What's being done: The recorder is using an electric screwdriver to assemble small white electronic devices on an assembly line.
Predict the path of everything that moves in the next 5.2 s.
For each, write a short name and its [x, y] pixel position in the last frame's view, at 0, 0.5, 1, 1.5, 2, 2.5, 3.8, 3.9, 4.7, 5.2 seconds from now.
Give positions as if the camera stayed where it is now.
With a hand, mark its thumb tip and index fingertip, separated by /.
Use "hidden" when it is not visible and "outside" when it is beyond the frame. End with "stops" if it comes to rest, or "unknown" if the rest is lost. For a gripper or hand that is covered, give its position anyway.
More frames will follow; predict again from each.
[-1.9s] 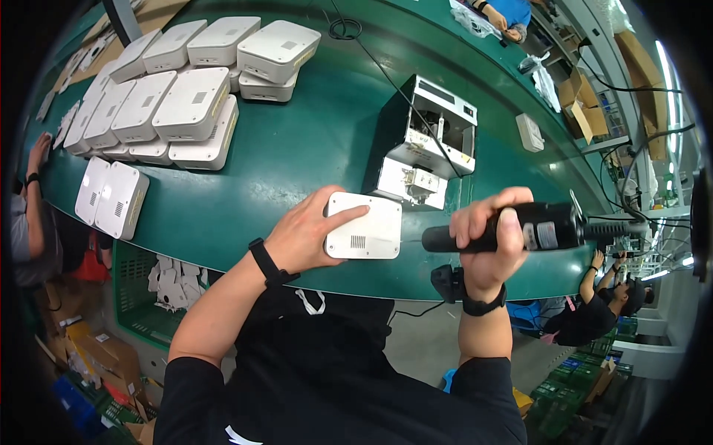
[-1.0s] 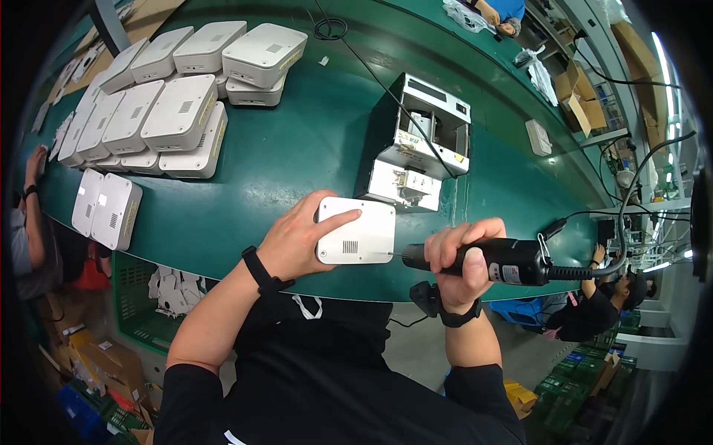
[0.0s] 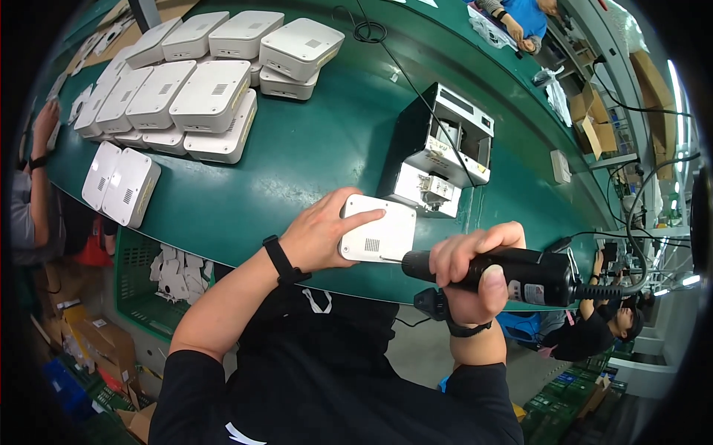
black electric screwdriver: [496, 273] [473, 273] [473, 275] [538, 219] [512, 261] [457, 294] [492, 271] [493, 271] [508, 261] [540, 199]
white plastic electronic device: [378, 230] [376, 231] [377, 230] [398, 243] [397, 242] [394, 238] [488, 72] stops
white plastic electronic device: [131, 188] [131, 188] [131, 188] [131, 188] [131, 188] [131, 188] [131, 188] [131, 188] [355, 254] [386, 244]
left hand: [354, 256]/[383, 214] [355, 257]/[384, 215] [354, 256]/[384, 215] [366, 267]/[399, 228] [369, 264]/[402, 225] [375, 264]/[403, 225] [351, 107]/[344, 110] [359, 107]/[348, 104] [317, 285]/[354, 257] [351, 278]/[379, 219]
right hand: [494, 270]/[489, 241] [462, 272]/[465, 244] [458, 275]/[461, 248] [548, 200]/[538, 188] [521, 248]/[511, 226] [428, 305]/[447, 263] [492, 258]/[495, 253] [491, 257]/[493, 251] [512, 243]/[510, 243] [541, 171]/[533, 164]

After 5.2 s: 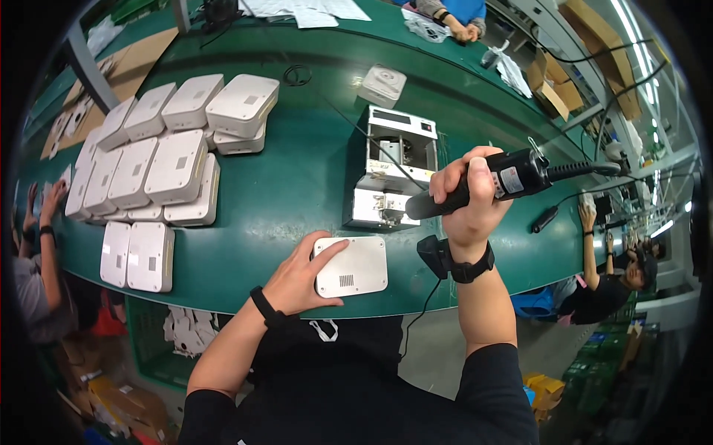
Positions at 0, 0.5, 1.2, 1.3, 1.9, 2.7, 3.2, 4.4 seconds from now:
black electric screwdriver: [481, 187] [474, 222] [456, 218] [458, 217] [462, 208] [441, 205] [462, 196] [477, 202]
white plastic electronic device: [351, 266] [354, 266] [353, 266] [353, 267] [359, 264] [359, 262] [377, 269] [347, 272]
left hand: [337, 302]/[347, 243] [339, 293]/[352, 241] [341, 297]/[350, 249] [342, 297]/[352, 249] [354, 289]/[367, 245] [354, 288]/[367, 244] [372, 290]/[387, 247] [346, 292]/[357, 250]
right hand: [474, 159]/[467, 155] [472, 202]/[463, 193] [448, 204]/[445, 195] [446, 197]/[443, 188] [454, 187]/[447, 179] [433, 188]/[428, 181] [457, 172]/[449, 166] [468, 179]/[465, 168]

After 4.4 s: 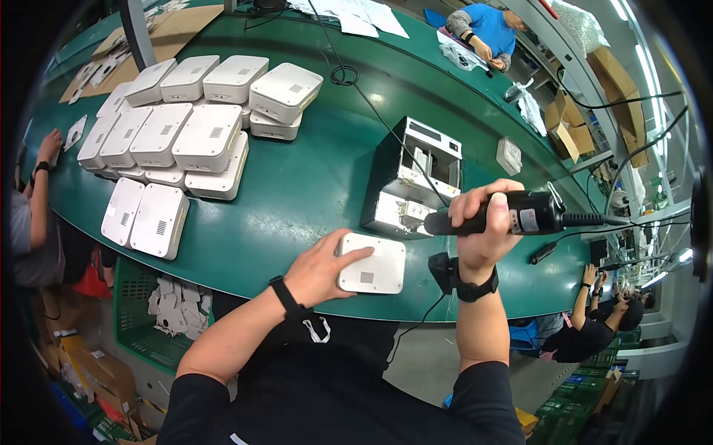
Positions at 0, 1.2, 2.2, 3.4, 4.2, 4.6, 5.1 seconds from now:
black electric screwdriver: [498, 217] [468, 264] [465, 270] [494, 210] [425, 284] [421, 283] [498, 272]
white plastic electronic device: [371, 264] [366, 246] [362, 249] [377, 261] [367, 255] [367, 256] [303, 254]
left hand: [352, 290]/[371, 251] [343, 281]/[362, 239] [349, 280]/[367, 238] [358, 286]/[380, 247] [360, 285]/[380, 244] [360, 284]/[380, 244] [295, 262]/[303, 262]
right hand: [495, 195]/[491, 186] [458, 258]/[456, 245] [467, 268]/[459, 245] [496, 189]/[491, 184] [409, 287]/[416, 258] [410, 288]/[415, 259] [512, 259]/[511, 248]

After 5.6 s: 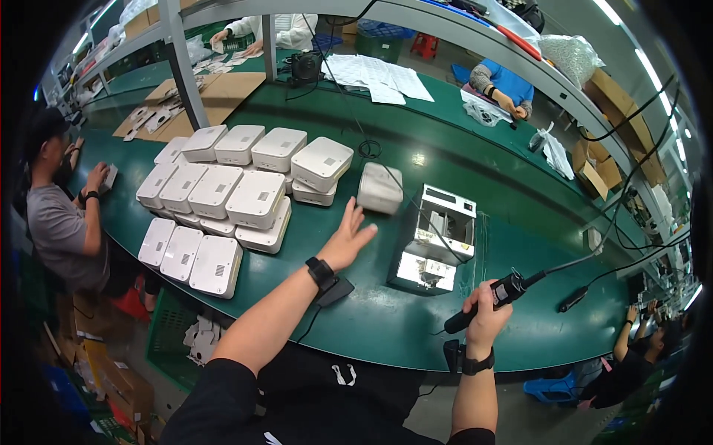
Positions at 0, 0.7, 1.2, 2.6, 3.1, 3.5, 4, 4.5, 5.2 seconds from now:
black electric screwdriver: [487, 304] [504, 333] [516, 285] [501, 274] [486, 273] [473, 275] [502, 269] [478, 275] [457, 274]
white plastic electronic device: [380, 188] [433, 183] stops
white plastic electronic device: [215, 266] [255, 278] [389, 316] [393, 314] [398, 314] [402, 316] [406, 317] stops
left hand: [371, 224]/[355, 202] [251, 304]/[241, 269] [365, 341]/[384, 304] [375, 340]/[395, 303] [382, 340]/[403, 304] unknown
right hand: [484, 286]/[487, 286] [515, 319]/[512, 317] [518, 261]/[515, 256] [493, 252]/[491, 248] [481, 252]/[478, 249] [467, 258]/[464, 257] [499, 247]/[494, 242] [474, 257]/[468, 250] [451, 261]/[452, 254]

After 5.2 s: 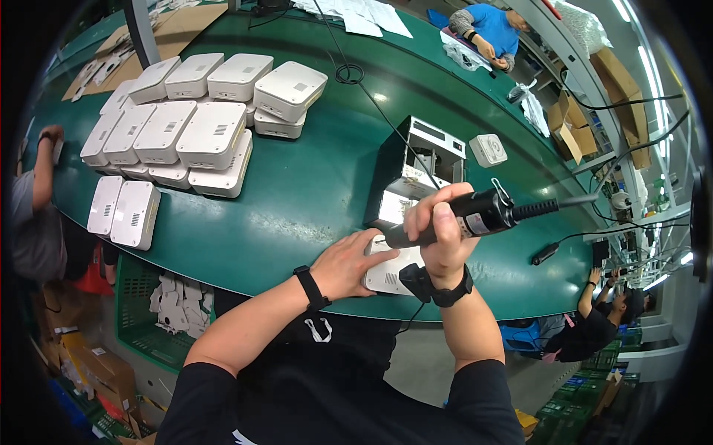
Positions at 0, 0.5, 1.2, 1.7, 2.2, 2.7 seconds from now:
black electric screwdriver: [455, 221] [489, 208] [479, 281] [488, 267] [488, 242] [460, 291]
white plastic electronic device: [394, 266] [372, 261] stops
left hand: [372, 291]/[397, 254] [351, 285]/[373, 247] stops
right hand: [449, 207]/[448, 198] [492, 184]/[485, 184] [472, 271]/[471, 260] [483, 252]/[480, 239] [485, 222]/[478, 215] [452, 290]/[450, 269]

